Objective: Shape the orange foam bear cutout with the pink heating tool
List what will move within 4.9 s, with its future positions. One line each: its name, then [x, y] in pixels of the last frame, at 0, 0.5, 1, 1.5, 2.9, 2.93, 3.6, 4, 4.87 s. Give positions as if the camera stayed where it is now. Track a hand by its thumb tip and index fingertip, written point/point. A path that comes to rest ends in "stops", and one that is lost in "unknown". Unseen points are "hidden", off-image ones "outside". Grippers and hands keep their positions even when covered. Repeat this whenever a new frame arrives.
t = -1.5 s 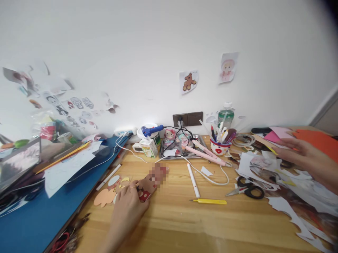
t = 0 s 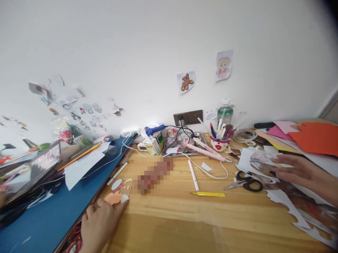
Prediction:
orange foam bear cutout: [112, 199] [114, 217] [181, 238] [207, 206] [201, 180] [198, 175] [174, 153] [182, 139] [201, 143]
clear plastic sheet with small foam pieces: [121, 190] [124, 206] [206, 243] [232, 227] [221, 199] stops
pink hair straightener: [207, 150] [207, 150] [207, 150] [207, 150] [207, 150] [207, 150] [203, 147] [217, 135] [208, 144]
left hand: [122, 206]/[111, 200] [124, 230]/[117, 219] outside/[177, 236] [207, 242]/[205, 197] [200, 185]/[198, 183] [196, 181]/[194, 179] [171, 161]/[168, 160] [178, 147]/[176, 146] [196, 147]/[192, 148]
right hand: [276, 170]/[276, 159] [283, 182]/[277, 167] [283, 188]/[279, 173] [240, 211]/[229, 203] [218, 169]/[215, 170] [218, 166]/[216, 166] [214, 155]/[214, 151] [221, 144]/[219, 142] [216, 150]/[215, 155]

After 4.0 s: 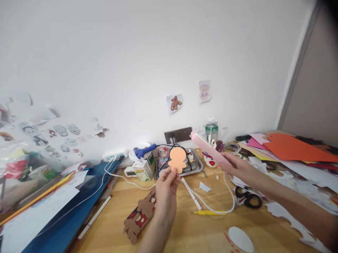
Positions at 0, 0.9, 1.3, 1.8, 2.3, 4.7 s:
orange foam bear cutout: [177, 160] [198, 161] [199, 161] [189, 157] [195, 158] [199, 157]
pink hair straightener: [212, 153] [206, 163] [207, 162] [222, 143] [209, 158] [209, 157]
left hand: [177, 170]/[173, 168] [195, 168]/[190, 169] [195, 167]/[191, 168] [185, 164]/[183, 164] [193, 165]/[188, 167] [181, 172]/[178, 189]
right hand: [219, 162]/[216, 159] [216, 169]/[216, 175] [218, 168]/[217, 172] [229, 150]/[231, 163] [219, 165]/[218, 169] [216, 164]/[219, 171]

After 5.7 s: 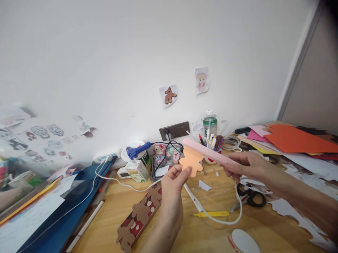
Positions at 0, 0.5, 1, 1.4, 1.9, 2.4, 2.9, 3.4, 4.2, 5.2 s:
orange foam bear cutout: [192, 160] [189, 157] [194, 159] [196, 163] [197, 161] [189, 162] [197, 166] [197, 165] [188, 160] [194, 164]
pink hair straightener: [211, 154] [219, 143] [211, 159] [210, 161] [212, 159] [218, 148] [207, 164] [209, 162] [222, 141] [212, 157]
left hand: [191, 167]/[189, 169] [188, 165]/[187, 167] [192, 168]/[191, 169] [195, 171]/[192, 171] [194, 169]/[189, 171] [186, 170]/[183, 173] [195, 175]/[189, 177] [194, 173]/[190, 175] [182, 169]/[181, 172] [188, 171]/[186, 175]
right hand: [223, 162]/[219, 167] [229, 156]/[222, 159] [222, 170]/[218, 163] [221, 168]/[217, 165] [222, 168]/[216, 162] [228, 158]/[222, 157] [219, 173]/[216, 174] [219, 170]/[216, 171] [230, 151]/[229, 158] [222, 166]/[221, 168]

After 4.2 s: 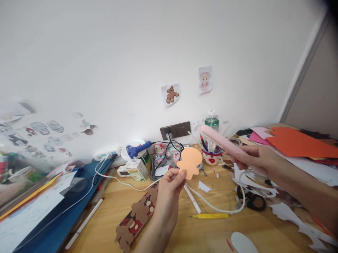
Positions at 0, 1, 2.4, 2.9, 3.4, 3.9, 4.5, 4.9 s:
orange foam bear cutout: [190, 162] [196, 167] [188, 168] [184, 170] [184, 164] [190, 167] [190, 167] [194, 171]
pink hair straightener: [224, 144] [214, 159] [207, 167] [205, 169] [211, 160] [207, 170] [220, 149] [208, 171]
left hand: [184, 171]/[182, 174] [189, 173]/[187, 177] [178, 168]/[176, 165] [191, 175]/[189, 174] [183, 173]/[180, 171] [193, 176]/[191, 177] [189, 176]/[189, 174] [192, 179]/[189, 176]
right hand: [233, 154]/[231, 161] [225, 169]/[222, 171] [219, 178]/[219, 181] [215, 179]/[210, 179] [221, 170]/[218, 173] [218, 180]/[210, 179] [226, 159]/[226, 166] [222, 184]/[216, 181]

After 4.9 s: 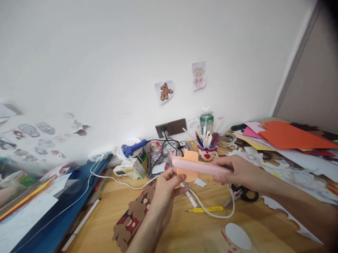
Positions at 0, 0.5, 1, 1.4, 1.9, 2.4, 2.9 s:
orange foam bear cutout: [188, 167] [188, 165] [186, 165] [189, 168] [184, 165] [186, 165] [182, 161]
pink hair straightener: [201, 167] [205, 159] [210, 149] [203, 161] [216, 140] [201, 163] [219, 137]
left hand: [186, 174]/[184, 172] [184, 172]/[184, 172] [182, 173]/[181, 171] [185, 174]/[185, 174] [179, 172]/[179, 173] [182, 172]/[182, 173] [178, 169]/[177, 171]
right hand: [215, 178]/[209, 176] [215, 168]/[211, 169] [221, 160]/[217, 161] [214, 169]/[209, 169] [221, 151]/[220, 157] [212, 174]/[209, 175] [224, 149]/[223, 156]

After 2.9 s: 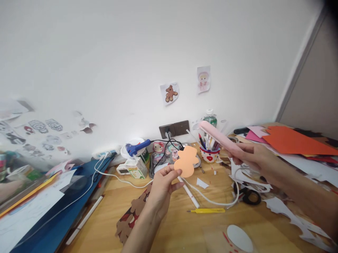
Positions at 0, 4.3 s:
pink hair straightener: [223, 139] [225, 197]
right hand: [228, 151]/[226, 158] outside

